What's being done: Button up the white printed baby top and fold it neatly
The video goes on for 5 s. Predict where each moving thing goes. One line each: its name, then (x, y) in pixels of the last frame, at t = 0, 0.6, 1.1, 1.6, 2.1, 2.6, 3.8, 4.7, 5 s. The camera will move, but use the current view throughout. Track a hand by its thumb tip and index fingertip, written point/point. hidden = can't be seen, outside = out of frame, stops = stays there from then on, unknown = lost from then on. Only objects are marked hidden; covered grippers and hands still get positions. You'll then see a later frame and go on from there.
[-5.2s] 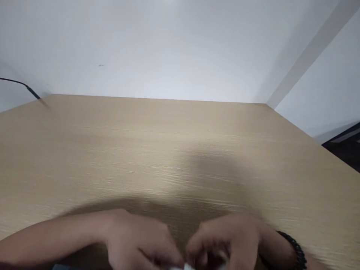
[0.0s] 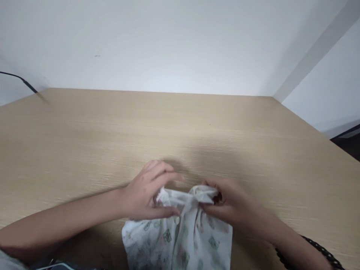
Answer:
white printed baby top: (180, 232) (194, 217) (186, 183) (192, 178) (191, 170) (187, 222) (186, 175) stops
left hand: (180, 211)/(183, 180) (174, 185)/(178, 180) (165, 235)/(166, 245) (168, 190)/(167, 186) (160, 178)/(148, 177) (111, 168)/(114, 177) (182, 153)/(183, 155) stops
right hand: (205, 206)/(207, 205) (207, 188)/(207, 183) (212, 198)/(209, 192) (227, 177)/(246, 179) (228, 165)/(234, 171) (322, 177)/(295, 187) (187, 160)/(194, 161) (191, 152)/(190, 155) (191, 154)/(190, 152)

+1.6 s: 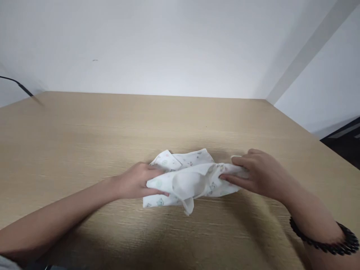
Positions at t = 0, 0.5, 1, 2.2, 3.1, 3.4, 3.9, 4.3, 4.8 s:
white printed baby top: (188, 178) (187, 170) (183, 220) (184, 176) stops
left hand: (165, 190)/(165, 187) (157, 179)/(146, 178) (109, 168)/(111, 178) (179, 155)/(180, 157) (180, 153)/(182, 154) (180, 153)/(182, 155) (181, 151)/(181, 156) (181, 152)/(180, 156) (180, 153)/(182, 153)
right hand: (222, 176)/(240, 178) (223, 165)/(229, 171) (306, 173)/(285, 184) (184, 161)/(191, 162) (188, 153)/(187, 156) (188, 155)/(187, 154) (188, 155)/(186, 156) (187, 155)/(186, 156) (189, 152)/(187, 153)

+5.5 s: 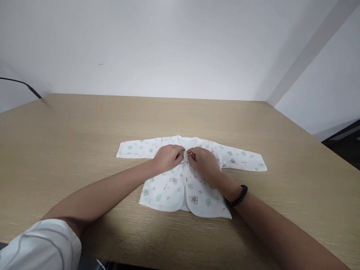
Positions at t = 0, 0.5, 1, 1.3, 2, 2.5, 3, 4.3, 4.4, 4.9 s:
left hand: (182, 154)/(184, 155) (177, 164)/(180, 164) (183, 165)/(184, 164) (183, 166)/(183, 165) (186, 166)/(184, 165) (185, 165)/(183, 165) (186, 164)/(182, 167) (179, 167)/(179, 168) (178, 175)/(176, 175) (183, 183)/(180, 180)
right hand: (191, 155)/(188, 157) (186, 167)/(191, 166) (190, 167)/(191, 164) (190, 165)/(189, 163) (191, 166)/(189, 167) (191, 166)/(190, 167) (190, 167)/(190, 168) (183, 182)/(195, 183) (184, 187)/(195, 188) (195, 186)/(195, 187)

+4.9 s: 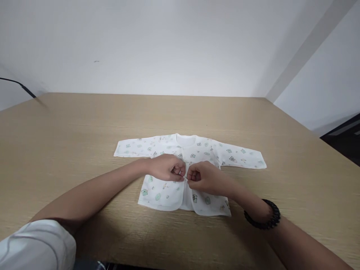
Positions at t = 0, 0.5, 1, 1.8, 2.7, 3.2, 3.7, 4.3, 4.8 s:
left hand: (182, 181)/(180, 179) (184, 180)/(184, 178) (183, 177)/(185, 177) (178, 175)/(179, 174) (184, 170)/(190, 167) (181, 168)/(187, 170) (179, 168)/(187, 168) (180, 167)/(183, 169) (180, 166)/(183, 168)
right hand: (194, 184)/(195, 186) (186, 180)/(192, 184) (192, 179)/(190, 181) (190, 177)/(190, 180) (190, 204)/(198, 201) (189, 208)/(195, 207) (190, 177)/(197, 183) (185, 171)/(190, 177) (188, 172)/(191, 177)

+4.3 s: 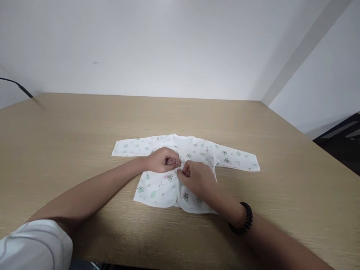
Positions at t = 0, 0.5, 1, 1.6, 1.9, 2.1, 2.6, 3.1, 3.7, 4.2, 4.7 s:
white printed baby top: (180, 172) (180, 172) (180, 172) (178, 172) (178, 172) (178, 172) (178, 172) (183, 180) (183, 161) (176, 156) (177, 162)
left hand: (176, 167)/(179, 170) (177, 167)/(180, 168) (175, 164)/(183, 163) (180, 159)/(186, 149) (180, 160)/(184, 147) (173, 151)/(173, 138) (157, 144)/(154, 138) (149, 147)/(149, 141) (145, 141)/(150, 139) (122, 157)/(127, 160) unknown
right hand: (182, 172)/(187, 177) (185, 172)/(188, 177) (183, 174)/(182, 176) (184, 179)/(176, 178) (180, 179)/(173, 177) (198, 152)/(196, 142) (208, 149)/(208, 145) (225, 156)/(223, 155) (233, 144)/(228, 147) (226, 171)/(223, 175) (220, 168)/(217, 166)

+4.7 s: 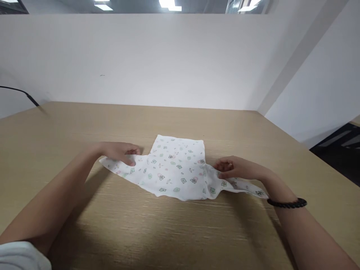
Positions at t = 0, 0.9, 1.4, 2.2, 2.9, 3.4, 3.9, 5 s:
right hand: (220, 176)/(217, 174) (250, 163)/(245, 161) (215, 180)/(198, 165) (186, 178)/(188, 164) (187, 186)/(190, 189) (210, 206)/(207, 194) (210, 195)/(201, 188) (214, 177)/(204, 172)

